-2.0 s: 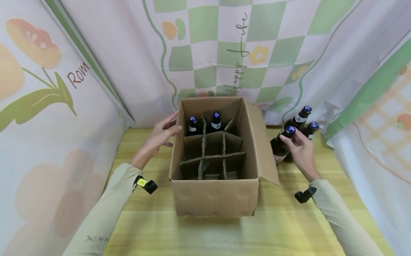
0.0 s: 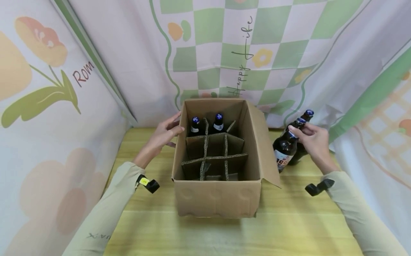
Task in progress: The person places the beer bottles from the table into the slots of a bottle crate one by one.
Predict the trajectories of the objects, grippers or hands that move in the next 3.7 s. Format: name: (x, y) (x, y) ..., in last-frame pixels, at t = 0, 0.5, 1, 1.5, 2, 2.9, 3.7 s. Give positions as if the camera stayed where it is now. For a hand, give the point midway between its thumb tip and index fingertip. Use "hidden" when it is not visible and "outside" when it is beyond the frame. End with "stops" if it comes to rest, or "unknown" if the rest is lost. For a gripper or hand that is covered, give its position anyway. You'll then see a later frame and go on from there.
brown beer bottle with blue cap: (286, 146) (289, 142) (293, 135) (300, 121) (298, 109) (274, 101) (254, 108)
right hand: (301, 126) (308, 117) (312, 109) (325, 95) (332, 81) (304, 69) (281, 71)

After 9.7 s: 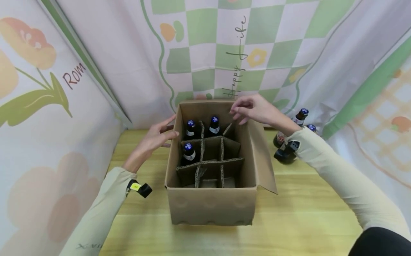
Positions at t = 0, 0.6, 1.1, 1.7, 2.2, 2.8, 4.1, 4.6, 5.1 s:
brown beer bottle with blue cap: (292, 148) (292, 148) (292, 148) (292, 148) (293, 142) (290, 139) (284, 139) stops
right hand: (242, 110) (266, 109) (287, 114) (314, 129) (310, 127) (301, 127) (300, 125) (302, 124) (312, 117)

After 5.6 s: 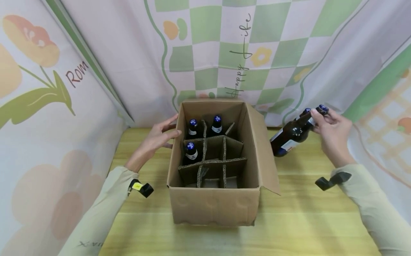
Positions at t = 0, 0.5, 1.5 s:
brown beer bottle with blue cap: (293, 134) (299, 130) (302, 101)
right hand: (323, 108) (334, 100) (350, 68)

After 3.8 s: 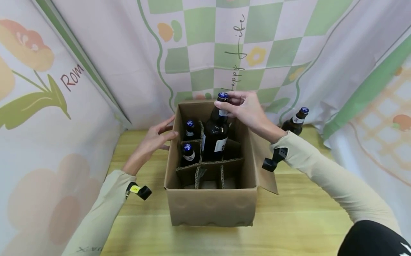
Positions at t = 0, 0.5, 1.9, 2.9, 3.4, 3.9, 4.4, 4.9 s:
brown beer bottle with blue cap: (216, 133) (215, 135) (213, 139) (214, 143) (213, 147) (213, 147) stops
right hand: (225, 100) (221, 107) (217, 117) (221, 128) (219, 138) (219, 135) (219, 136) (224, 124)

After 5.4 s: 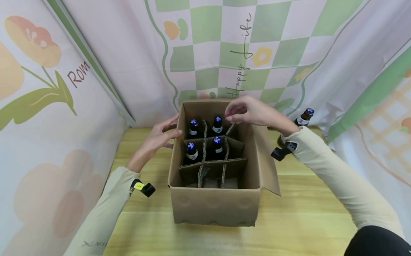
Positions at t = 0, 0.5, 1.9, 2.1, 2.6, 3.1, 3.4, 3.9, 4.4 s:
brown beer bottle with blue cap: (299, 124) (299, 124) (299, 124) (299, 124) (299, 124) (296, 130) (298, 132) (297, 134) (294, 134)
right hand: (235, 118) (250, 110) (301, 102) (305, 101) (317, 105) (311, 112) (311, 115) stops

